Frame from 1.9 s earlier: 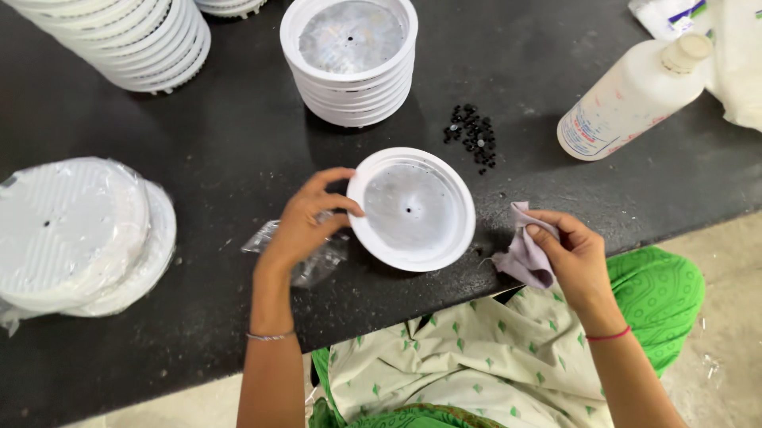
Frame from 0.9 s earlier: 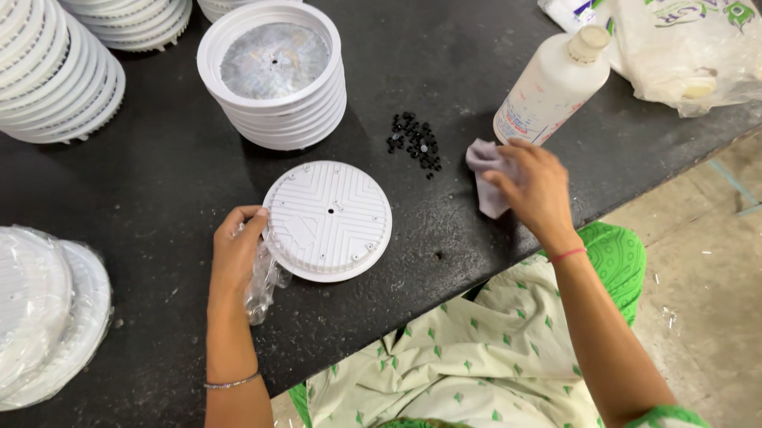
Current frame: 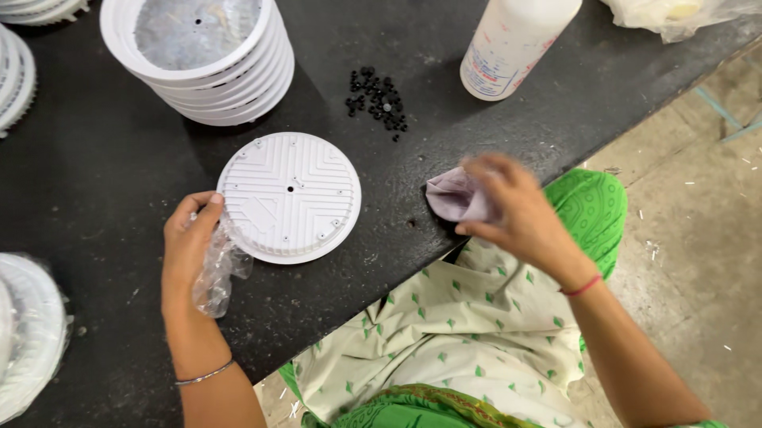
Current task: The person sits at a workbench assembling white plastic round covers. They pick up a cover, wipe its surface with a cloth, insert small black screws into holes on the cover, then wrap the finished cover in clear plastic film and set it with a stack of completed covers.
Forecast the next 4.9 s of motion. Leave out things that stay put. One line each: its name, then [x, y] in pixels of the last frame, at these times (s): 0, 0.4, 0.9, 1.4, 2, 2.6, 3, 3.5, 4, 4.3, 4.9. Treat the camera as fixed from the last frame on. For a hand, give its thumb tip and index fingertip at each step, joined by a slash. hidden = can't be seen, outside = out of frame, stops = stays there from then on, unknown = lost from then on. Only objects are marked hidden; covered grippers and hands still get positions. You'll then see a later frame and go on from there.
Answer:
white round plastic cover: [289, 196] [289, 197] [290, 197] [293, 197] [295, 196] [295, 196] [299, 193] [302, 195] stops
pale lilac cloth: [458, 196] [521, 121] [520, 134] stops
white labelled plastic bottle: [514, 39] [514, 39] [514, 39] [538, 5] outside [546, 49] [523, 66] stops
clear plastic bag: [221, 271] [218, 274] [220, 270] [223, 271] [225, 272] [226, 272] [235, 267] [239, 271] [242, 269] [249, 263] [254, 265]
small black grommet: hidden hidden hidden hidden hidden hidden hidden [407, 136] [409, 135] [344, 158] [304, 182]
left hand: [220, 197]/[226, 197] [219, 196]/[225, 196] [220, 196]/[228, 197] [223, 197]/[231, 196] [226, 195]/[235, 195] [228, 197]/[234, 196] [229, 192]/[236, 190] [237, 190]/[238, 184] [240, 190]/[240, 184] [245, 187]/[243, 180] [248, 186]/[247, 178]
right hand: [482, 215]/[478, 165] [508, 152]/[518, 124] [484, 91]/[571, 35] [510, 33]/[557, 9] [555, 29]/outside [507, 85]/[588, 40] [468, 112]/[480, 97] [414, 135]/[416, 128] [417, 137]/[419, 126] [355, 160]/[350, 148] [312, 188]/[302, 174]

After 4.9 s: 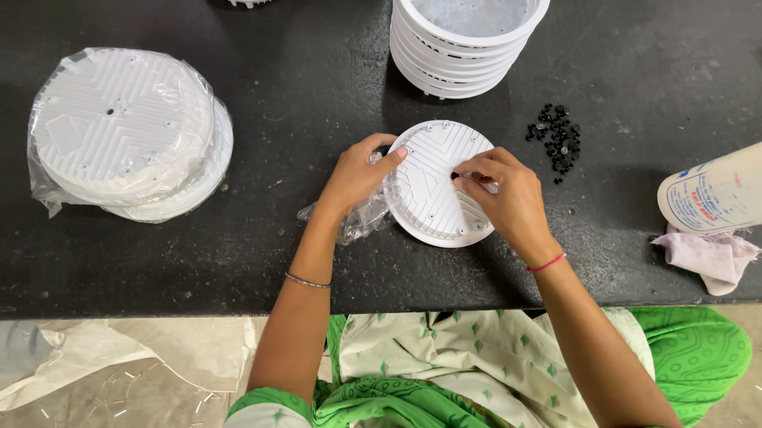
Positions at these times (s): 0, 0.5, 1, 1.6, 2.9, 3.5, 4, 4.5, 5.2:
white round plastic cover: [443, 183] [446, 184] [445, 185] [446, 186] [445, 186] [447, 185] [446, 186] [464, 186] outside
clear plastic bag: [363, 219] [361, 217] [362, 218] [361, 218] [363, 218] [361, 218] [362, 218] [358, 215] [358, 176]
small black grommet: [455, 176] [453, 176] hidden hidden [453, 179] [454, 179] [457, 190] [459, 202] hidden
left hand: [405, 152]/[399, 144] [403, 152]/[398, 144] [403, 153]/[399, 145] [403, 156]/[398, 145] [406, 155]/[400, 145] [406, 154]/[400, 145] [406, 156]/[399, 143] [408, 167]/[413, 125] [359, 108]/[365, 102]
right hand: [458, 185]/[457, 169] [458, 172]/[461, 111] [455, 185]/[447, 116] [456, 186]/[447, 124] [459, 186]/[456, 173] [456, 180]/[452, 118] [456, 185]/[444, 115] [528, 167]/[510, 162] [490, 20]/[488, 2]

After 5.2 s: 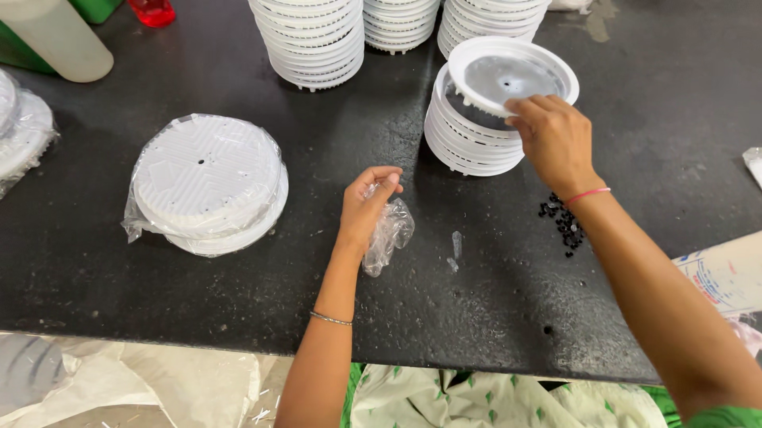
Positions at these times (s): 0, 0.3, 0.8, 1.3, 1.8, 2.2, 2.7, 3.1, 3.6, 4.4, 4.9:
white round plastic cover: [512, 78] [501, 85] [499, 88] [501, 89] [469, 56] [442, 35] [441, 42] stops
clear plastic bag: [388, 234] [389, 235] [397, 256] [442, 204] [409, 174] [370, 164] [391, 218] [441, 227] [130, 385] hidden hidden
stack of white round covers: [479, 128] [479, 128] [479, 128] [484, 120] [456, 87] [431, 70] stops
left hand: [396, 177]/[400, 173] [399, 181]/[403, 177] [422, 207]/[420, 195] [494, 195]/[516, 177] [454, 154]/[479, 130] [414, 137]/[438, 109] [385, 158]/[378, 151] [430, 235]/[400, 187] [137, 388]/[129, 375] [266, 318]/[271, 317] [243, 345]/[252, 341]
right hand: [511, 120]/[510, 107] [502, 128]/[499, 115] [517, 191]/[515, 182] [512, 204]/[509, 199] [512, 205]/[507, 200] [514, 202]/[509, 197] [475, 231]/[483, 201] [442, 233]/[443, 212] [361, 279]/[347, 253] [370, 278]/[359, 273] [365, 278]/[355, 274]

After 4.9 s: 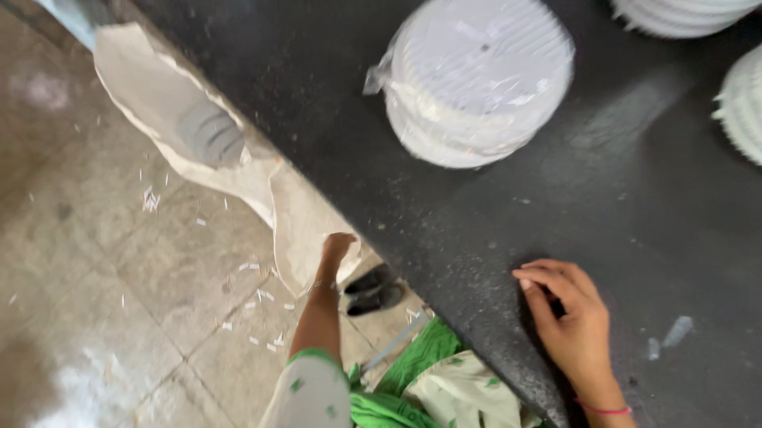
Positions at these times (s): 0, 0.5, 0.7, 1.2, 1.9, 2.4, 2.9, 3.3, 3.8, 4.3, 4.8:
white round plastic cover: [482, 62] [482, 62] [487, 65] [619, 231] [740, 392] outside [687, 347] [711, 393] [699, 392] [621, 337] [614, 332]
white round plastic cover: hidden hidden hidden hidden [696, 352] [712, 374] [677, 335] [668, 375] [667, 384] [610, 343] [598, 333]
clear plastic bag: [476, 71] [476, 71] [486, 74] [618, 247] outside outside [729, 373] outside [731, 408] [634, 354] [640, 358]
left hand: [349, 230]/[357, 232] [346, 21]/[330, 32] [442, 1]/[419, 27] [552, 137]/[551, 110] [689, 322]/[711, 258] [719, 335]/[710, 322] [633, 240]/[636, 230] [731, 300]/[720, 298] outside [596, 221]/[570, 191] [581, 220]/[579, 226]
right hand: [527, 282]/[521, 271] [524, 277]/[521, 265] [524, 274]/[521, 263] [702, 275]/[646, 225] [733, 340]/[751, 285] [741, 351]/[753, 346] outside/[755, 357] [737, 389]/outside outside/[738, 404] [728, 408]/[717, 388] [692, 368]/[687, 353]

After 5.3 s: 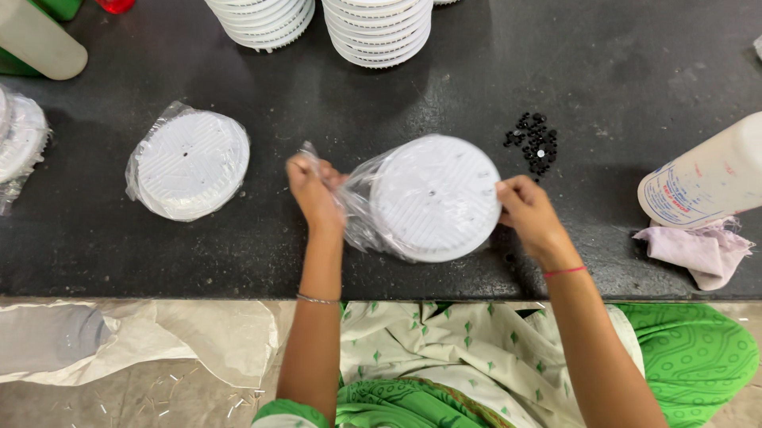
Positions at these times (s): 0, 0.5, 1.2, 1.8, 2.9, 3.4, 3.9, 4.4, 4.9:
white round plastic cover: [435, 196] [467, 185] stops
white round plastic cover: [436, 204] [467, 192] [458, 192] stops
clear plastic bag: [369, 207] [358, 189] [384, 150] [374, 158] [384, 169] [386, 173] [384, 174] stops
small black grommet: hidden hidden [550, 168] [558, 186] [466, 169] [463, 171] [462, 170] [469, 175] [461, 175]
left hand: [312, 157]/[311, 159] [343, 182]/[331, 174] [368, 128]/[367, 130] [368, 130]/[362, 123] [399, 118]/[393, 125] [403, 125]/[399, 128] [400, 125]/[396, 127] [395, 123]/[390, 124] [393, 131]/[394, 129]
right hand: [502, 186]/[496, 192] [533, 186]/[525, 193] [553, 172]/[556, 163] [560, 192]/[567, 178] [471, 176]/[467, 162] [468, 176]/[463, 165] [470, 170]/[466, 151] [472, 178]/[459, 125] [469, 177]/[454, 116]

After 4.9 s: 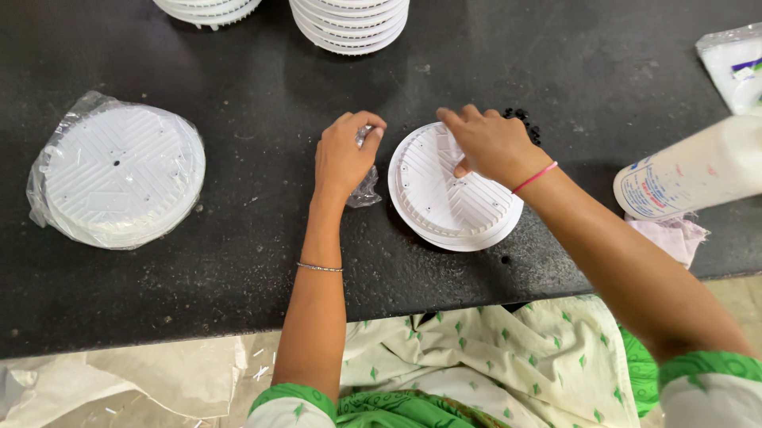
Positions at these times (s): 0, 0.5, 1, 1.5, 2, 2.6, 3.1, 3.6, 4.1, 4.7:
white round plastic cover: [455, 182] [445, 183] [415, 160] [404, 127] [398, 105] [373, 80] [373, 73] [367, 64] [338, 52] [344, 44]
clear plastic bag: [366, 180] [362, 200] [338, 177] [334, 171] [342, 163] [326, 158] [324, 157] [319, 153] [303, 153] [305, 158]
small black grommet: [452, 175] [444, 174] [411, 157] hidden hidden hidden hidden hidden hidden hidden
left hand: [379, 128]/[379, 126] [401, 148]/[387, 157] [361, 124]/[356, 121] [323, 97]/[349, 94] [333, 102]/[343, 83] [303, 101]/[315, 75] [294, 99]/[308, 72] [285, 94]/[301, 69] [263, 87]/[277, 58] [281, 98]/[280, 53]
right hand: [460, 177]/[442, 111] [490, 204]/[503, 173] [462, 188]/[468, 155] [456, 182]/[436, 173] [458, 162]/[468, 139] [443, 174]/[444, 167] [443, 174]/[443, 166] [439, 155]/[445, 136] [396, 126]/[373, 116] [407, 111]/[385, 107]

